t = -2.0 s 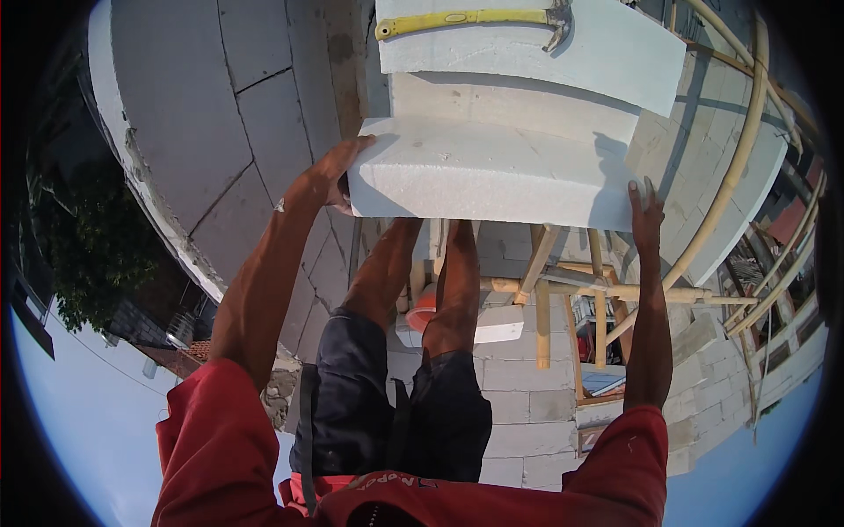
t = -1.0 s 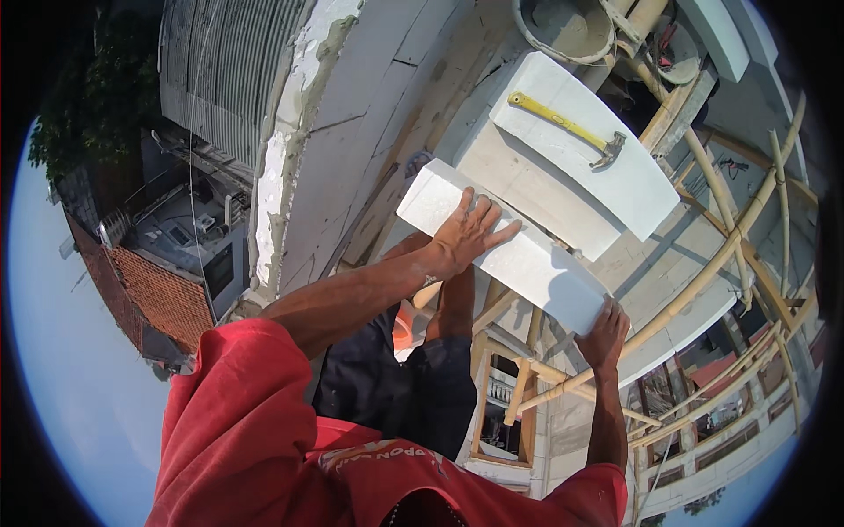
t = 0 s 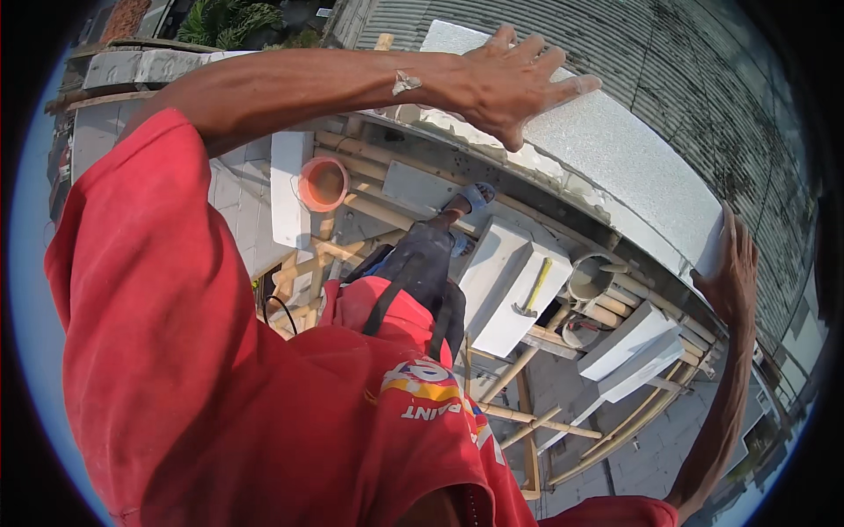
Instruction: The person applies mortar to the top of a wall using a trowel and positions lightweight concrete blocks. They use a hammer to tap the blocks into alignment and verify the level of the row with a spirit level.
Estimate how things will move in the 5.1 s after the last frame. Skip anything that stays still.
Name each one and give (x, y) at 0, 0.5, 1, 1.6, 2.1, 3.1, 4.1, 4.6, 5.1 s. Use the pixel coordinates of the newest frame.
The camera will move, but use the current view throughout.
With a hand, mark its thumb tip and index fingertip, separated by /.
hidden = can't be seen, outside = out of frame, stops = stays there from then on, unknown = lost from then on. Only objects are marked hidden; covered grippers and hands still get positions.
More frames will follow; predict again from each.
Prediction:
white lightweight concrete block: (593, 145) (519, 132) (511, 128) (518, 144) (538, 168) (542, 159) (549, 168) stops
yellow-handled claw hammer: (535, 289) (535, 289) (535, 289) (535, 289) (535, 289) (524, 308) (606, 288) (496, 232) (606, 239)
left hand: (505, 138)/(592, 90) (446, 136)/(502, 95) (434, 151)/(486, 104) (426, 154)/(474, 103) (458, 112)/(463, 92) (562, 141)/(540, 114) (565, 158)/(543, 121) (559, 155)/(541, 125) (564, 150)/(541, 133)
right hand: (703, 279)/(727, 208) (625, 223)/(629, 159) (605, 209)/(610, 152) (598, 219)/(604, 161) (631, 268)/(625, 269) (531, 303)/(524, 302) (611, 286)/(607, 280) (506, 230)/(503, 227) (581, 254)/(608, 256)

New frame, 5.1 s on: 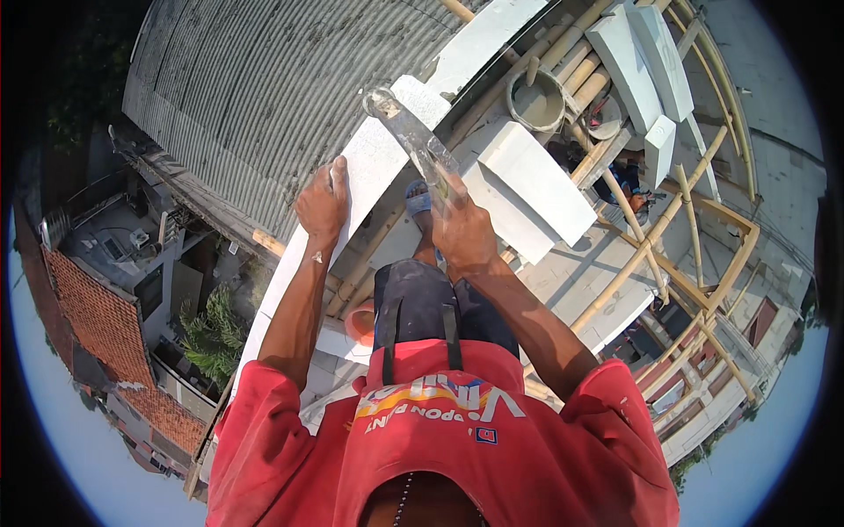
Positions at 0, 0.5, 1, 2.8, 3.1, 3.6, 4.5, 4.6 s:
white lightweight concrete block: (359, 178) (355, 172) (353, 172) (340, 215) (344, 205) (343, 195) (352, 182) (342, 188)
yellow-handled claw hammer: (425, 158) (421, 175) (507, 107) (313, 290) (327, 280) (478, 242) (444, 267) (381, 251)
left hand: (335, 164)/(323, 174) (334, 162)/(323, 174) (332, 162)/(320, 176) (273, 302)/(268, 292) (269, 302)/(268, 292) (288, 242)/(273, 223) (326, 193)/(311, 200) (318, 193)/(310, 199)
right hand: (432, 202)/(439, 170) (436, 204)/(443, 190) (510, 90)/(506, 104) (343, 290)/(359, 280) (347, 287)/(366, 278) (478, 267)/(484, 276) (443, 292)/(451, 287) (391, 279)/(405, 265)

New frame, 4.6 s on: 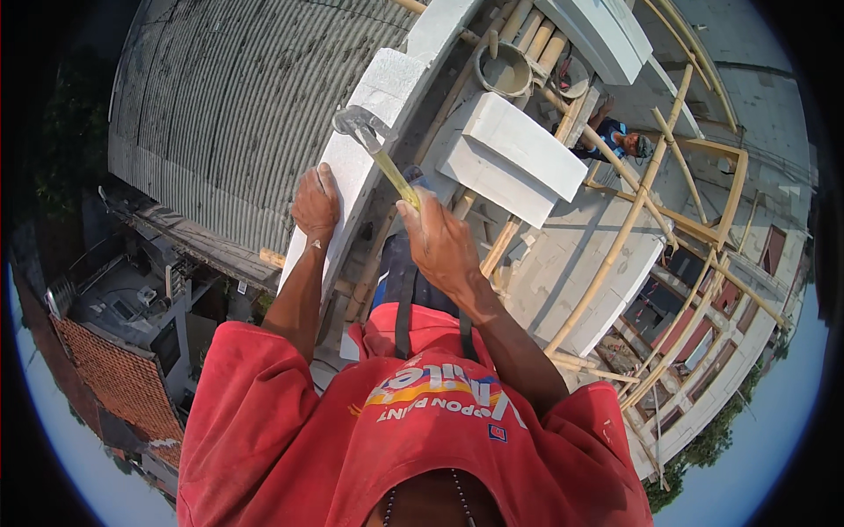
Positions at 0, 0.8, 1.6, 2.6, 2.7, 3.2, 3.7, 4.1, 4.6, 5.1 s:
white lightweight concrete block: (350, 161) (357, 168) (346, 167) (360, 150) (357, 153) (353, 167) (372, 144) (374, 140) (359, 133) (377, 107)
yellow-handled claw hammer: (396, 178) (450, 210) (484, 268) (394, 182) (394, 179) (518, 182) (518, 204) (531, 161) (509, 149) (505, 158)
left hand: (328, 167)/(320, 177) (323, 162)/(313, 170) (320, 165)/(305, 173) (323, 181)/(316, 188) (322, 181)/(315, 191) (316, 185)/(310, 191) (363, 78)/(345, 80) (357, 73)/(335, 86) (338, 84)/(314, 90) (355, 82)/(335, 91)
right hand: (408, 209)/(420, 196) (447, 215)/(444, 227) (482, 267)/(477, 279) (406, 197)/(412, 184) (406, 193)/(412, 182) (516, 191)/(518, 201) (513, 207)/(512, 220) (521, 169)/(524, 173) (499, 151)/(511, 148) (484, 55)/(487, 47)

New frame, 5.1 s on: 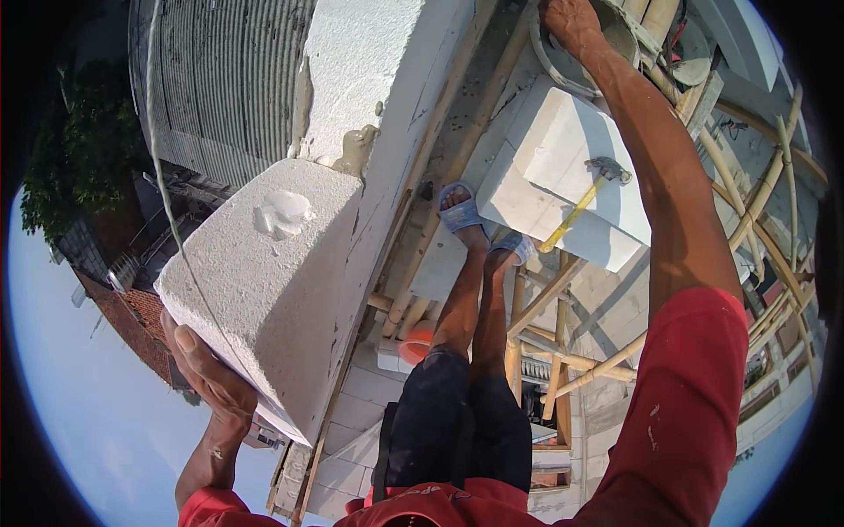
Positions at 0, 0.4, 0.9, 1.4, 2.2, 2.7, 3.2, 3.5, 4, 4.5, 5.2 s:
white lightweight concrete block: (270, 283) (266, 281) (274, 300) (277, 320) (272, 334) (278, 331) (259, 344) (274, 336) (274, 349) (287, 363) (284, 321)
wooden-handled mortar trowel: hidden (572, 53) (620, 78) (556, 70) (513, 94) (518, 108) (342, 144) outside (367, 379) (347, 326) (635, 92)
left hand: (183, 336)/(191, 292) (188, 338)/(196, 289) (195, 325)/(200, 283) (194, 310)/(204, 270) (203, 301)/(203, 268) (208, 296)/(206, 262) (214, 296)/(207, 265) (210, 292)/(209, 256) (194, 301)/(200, 252) (186, 300)/(200, 275) (185, 313)/(201, 275)
right hand: (540, 13)/outside (583, 3)/outside (633, 119)/(643, 125) (571, 155)/(557, 134) (504, 195)/(505, 162) (575, 155)/(532, 173) (503, 185)/(468, 117) (492, 23)/outside (361, 378)/(358, 387) (327, 325)/(316, 330) (620, 120)/(619, 132)

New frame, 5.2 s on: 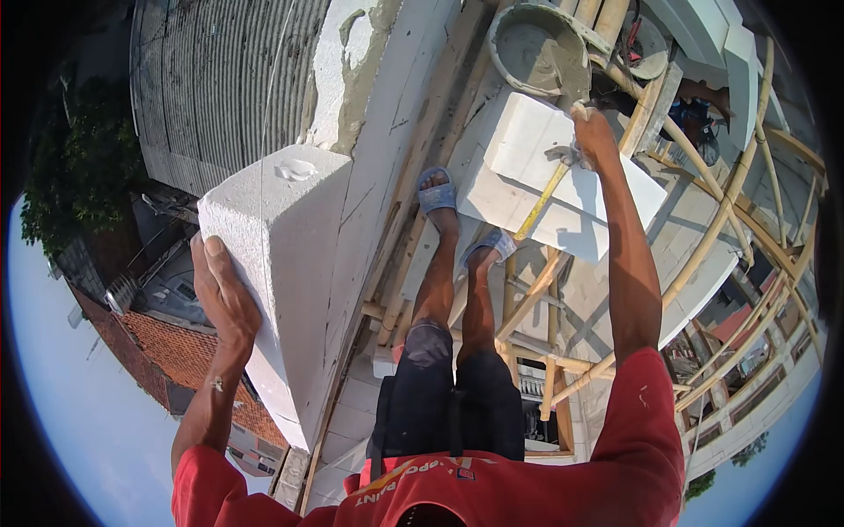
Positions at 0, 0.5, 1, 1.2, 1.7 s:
white lightweight concrete block: (283, 270) (274, 255) (269, 251) (265, 263) (271, 258)
wooden-handled mortar trowel: (572, 82) (545, 94) (528, 78) (391, 107) outside
left hand: (206, 247)/(218, 235) (204, 258)/(219, 246) (227, 243)/(225, 228) (236, 242)/(231, 228) (249, 238)/(239, 222)
right hand: (564, 108)/(568, 120) (538, 89)/(544, 102) (552, 158)/(547, 133) (458, 173)/(450, 125) (477, 13)/outside

